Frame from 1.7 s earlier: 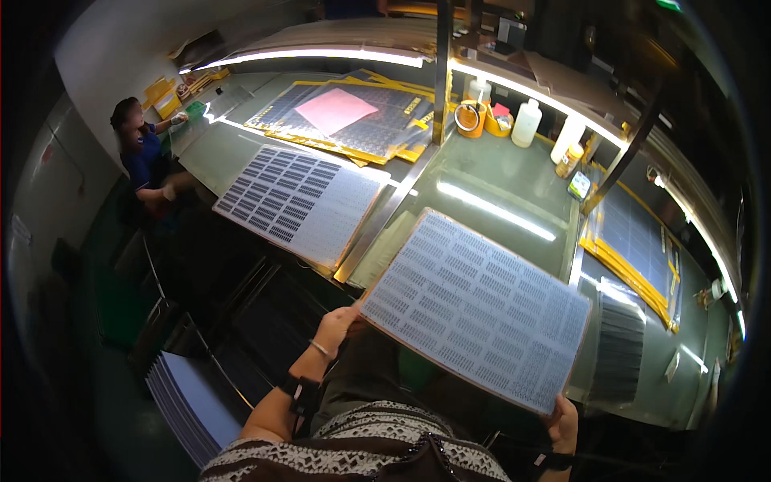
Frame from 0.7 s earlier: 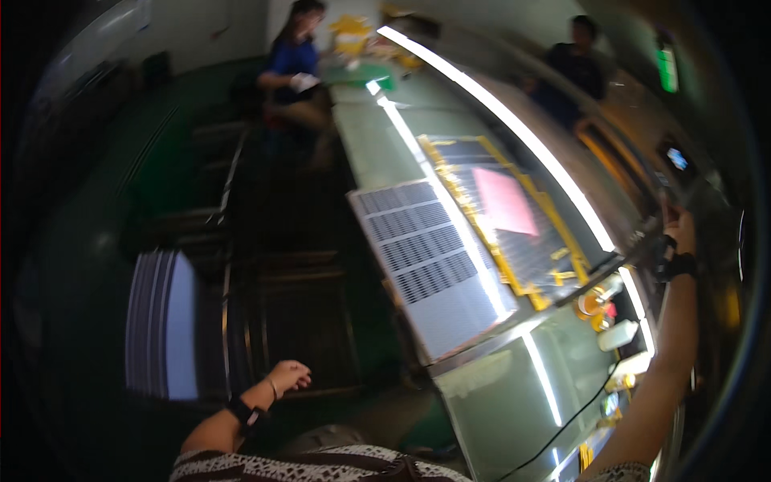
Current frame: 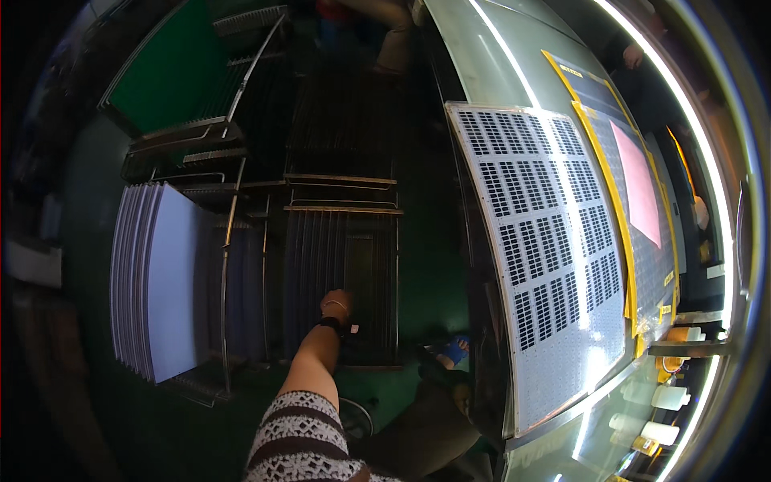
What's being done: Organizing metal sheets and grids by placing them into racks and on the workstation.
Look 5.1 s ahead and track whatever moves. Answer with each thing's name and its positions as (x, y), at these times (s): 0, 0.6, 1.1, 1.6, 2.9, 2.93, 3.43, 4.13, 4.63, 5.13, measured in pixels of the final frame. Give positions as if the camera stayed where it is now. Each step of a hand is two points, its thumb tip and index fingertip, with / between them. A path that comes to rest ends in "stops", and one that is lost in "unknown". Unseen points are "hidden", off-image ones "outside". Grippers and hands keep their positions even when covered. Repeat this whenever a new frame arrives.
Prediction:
pale blue copper-edged panel: hidden (292, 249) (421, 322) (592, 379) (538, 452) stops
pale blue copper-edged panel: (548, 253) (548, 253) (548, 253) (548, 253) (539, 256) (540, 258) (529, 267) (533, 269) (534, 267) (541, 272)
clear film with black grid blocks: (548, 253) (548, 253) (548, 253) (548, 253) (541, 259) (542, 260) (546, 288) (550, 291) (551, 291) (566, 302)
left hand: (349, 298)/(342, 301) (225, 315)/(220, 337) outside outside (490, 267)/(469, 268) (487, 265)/(464, 267) (445, 266)/(475, 266) (452, 270)/(479, 271) (455, 272)/(485, 278) (460, 271)/(491, 278)
right hand: outside outside outside/(555, 473) (622, 470)/(620, 457) outside/(563, 466) (534, 466)/(556, 447) (433, 411)/(459, 390) (437, 407)/(462, 390) (450, 418)/(464, 412) (516, 396)/(511, 392)

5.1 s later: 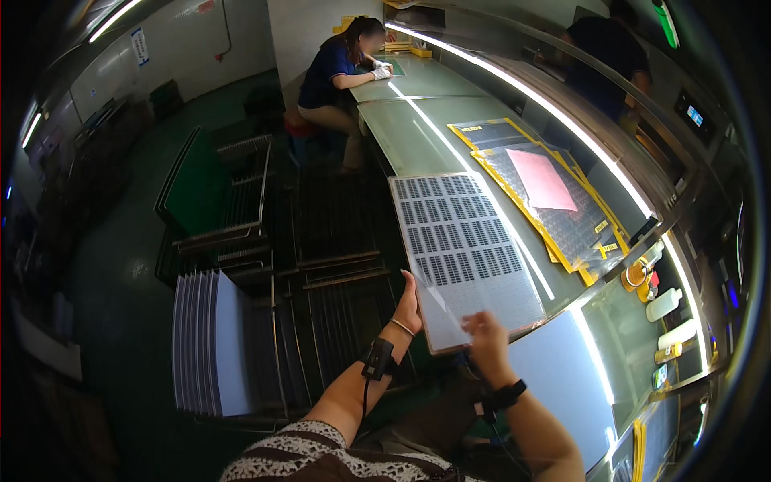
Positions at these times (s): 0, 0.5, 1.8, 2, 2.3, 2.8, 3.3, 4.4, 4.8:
pale blue copper-edged panel: (465, 257) (459, 251) (503, 271) stops
clear film with black grid blocks: (465, 254) (594, 192) (557, 413) (555, 411) (553, 412) (555, 416) (558, 410) (545, 422) (545, 423)
left hand: (414, 270)/(437, 272) (421, 269)/(418, 283) (487, 330)/(486, 321) (478, 327)/(476, 322) (474, 329)/(472, 327) (480, 369)/(482, 365) (491, 380)/(492, 378) (462, 370)/(449, 371) (525, 357)/(538, 336)
right hand: (474, 324)/(470, 323) (674, 267)/(667, 262) outside outside outside outside outside outside (596, 458)/(608, 446)

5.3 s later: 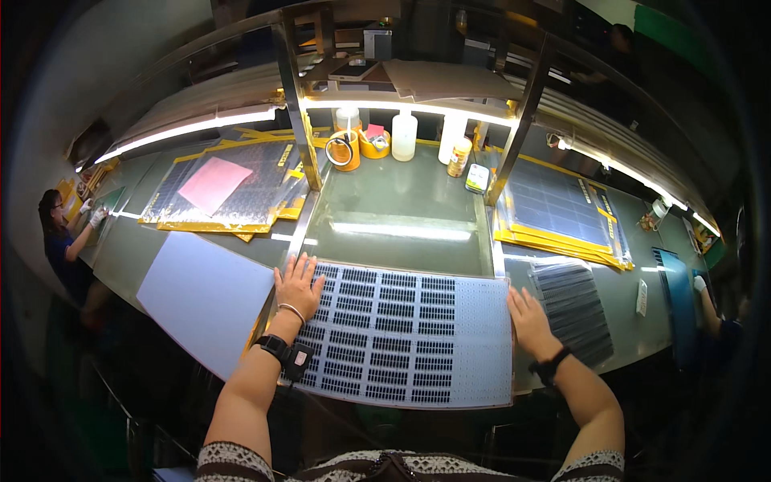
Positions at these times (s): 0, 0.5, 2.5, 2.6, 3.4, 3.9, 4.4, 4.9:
pale blue copper-edged panel: (205, 298) (205, 298) (205, 324) (208, 322) (167, 432) (221, 417) (236, 411) (237, 405)
clear film with fine gray grid: hidden hidden (183, 320) (180, 312) (402, 361) (429, 355) (443, 355) (435, 355)
left hand: (322, 280)/(311, 260) (316, 332)/(294, 306) (200, 375)/(212, 360) (205, 372)/(214, 361) (201, 457)/(197, 457) (252, 436)/(242, 435) (267, 428)/(258, 426) (266, 420)/(256, 417)
right hand: (518, 317)/(514, 296) (516, 380)/(508, 372) (226, 353)/(222, 355) (219, 331)/(213, 335) (543, 335)/(539, 322) (539, 334)/(539, 326) stops

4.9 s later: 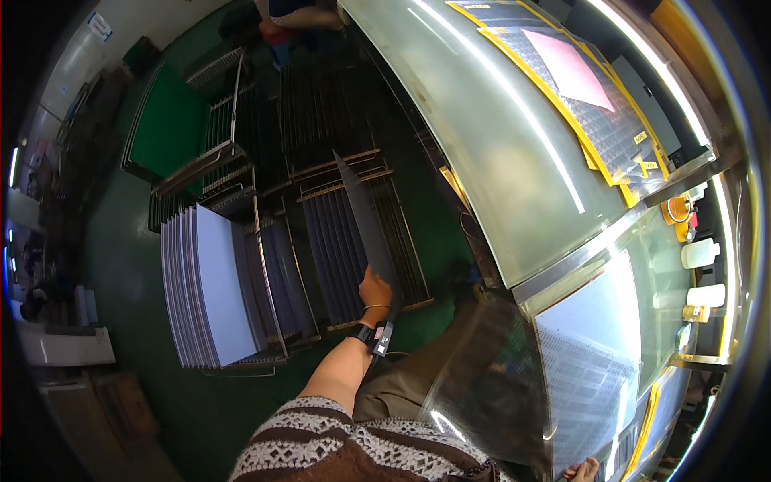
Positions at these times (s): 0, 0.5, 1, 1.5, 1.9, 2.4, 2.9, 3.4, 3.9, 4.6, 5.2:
pale blue copper-edged panel: (590, 361) (590, 361) (590, 361) (590, 361) (590, 361) (590, 361) (590, 361) (590, 361) (590, 361) (590, 361) (577, 399)
clear film with fine gray grid: (532, 386) (535, 385) (524, 389) (609, 408) (608, 408) (612, 403) (610, 393) (612, 398) (612, 398) (612, 398) (598, 432)
left hand: (378, 277)/(371, 263) (378, 268)/(371, 255) (445, 372)/(447, 367) (550, 276)/(549, 266) (537, 280)/(541, 255) (527, 283)/(530, 268) (522, 304)/(528, 292) (523, 304)/(541, 302) (582, 295)/(597, 275) (598, 267)/(602, 226) (530, 378)/(531, 377)
right hand: (585, 463)/(589, 458) (585, 464)/(589, 459) (577, 471)/(582, 467) (552, 473)/(549, 471) (548, 472)/(547, 476) (546, 472)/(545, 477) (545, 475)/(544, 481) (582, 450)/(601, 438) (612, 419)/(625, 409) (538, 479)/(555, 469) outside/(540, 474)

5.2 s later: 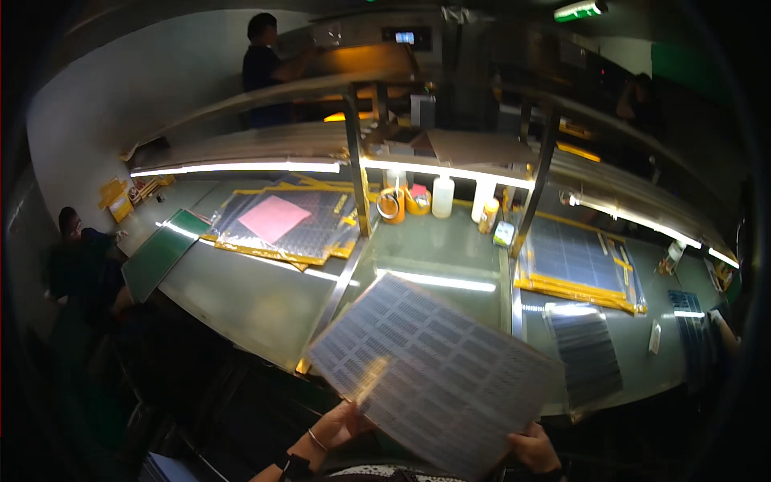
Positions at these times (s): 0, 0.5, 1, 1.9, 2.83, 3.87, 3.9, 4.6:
pale blue copper-edged panel: (434, 374) (399, 64) hidden hidden hidden hidden hidden hidden
clear film with fine gray grid: (434, 374) (399, 64) hidden hidden hidden hidden hidden hidden
clear film with dark stripes: (585, 355) (585, 355) (585, 355) (581, 355) (527, 385) (476, 359) (482, 360) (487, 334)
left hand: (358, 399)/(375, 398) (364, 360)/(352, 330) (334, 382)/(326, 354) (519, 403)/(541, 370) (536, 365)/(532, 365) (489, 354)/(487, 357) (486, 351)/(485, 356) (474, 343)/(478, 341)
right hand: (514, 435)/(508, 424) (503, 104)/(505, 112) (313, 171)/(305, 159) (582, 410)/(581, 403) (550, 366)/(554, 367) (564, 341)/(562, 344) (578, 340)/(574, 343) (575, 413)/(587, 417)

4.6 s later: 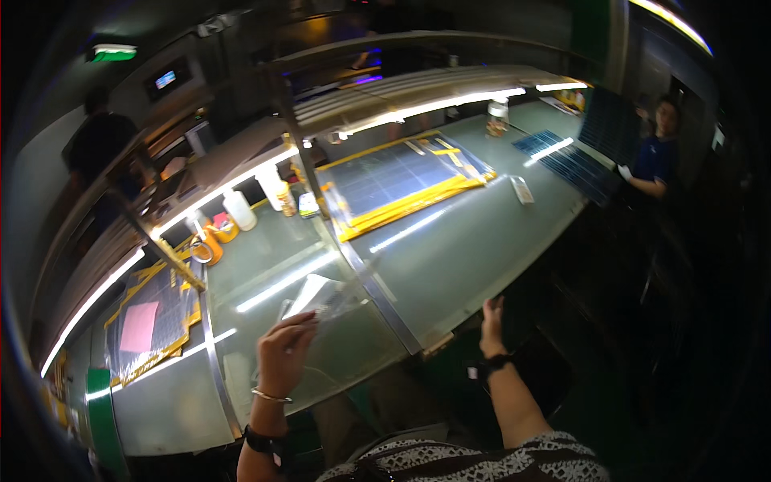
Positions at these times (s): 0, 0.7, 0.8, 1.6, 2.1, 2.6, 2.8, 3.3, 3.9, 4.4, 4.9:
clear film with dark stripes: (316, 311) (268, 370) (268, 368) (284, 359) (320, 353) (292, 322) (287, 293) (287, 332) (311, 377) (338, 370) (343, 364)
left hand: (304, 329)/(307, 325) (322, 334)/(314, 337) (317, 333)/(307, 337) (329, 319)/(327, 319) (346, 326)/(344, 333) (246, 313)/(255, 319) (205, 305)/(220, 305) (179, 352)/(183, 342) (314, 304)/(313, 304) (323, 304)/(315, 272) (332, 305)/(330, 307)
right hand: (486, 298)/(503, 291) (329, 315)/(330, 312) (333, 312)/(334, 310) (344, 323)/(348, 318) (388, 264)/(389, 265) (539, 282)/(537, 281) (482, 296)/(495, 294) (387, 317)/(373, 317) (344, 288)/(341, 276) (351, 285)/(354, 281) (340, 299)/(344, 298)

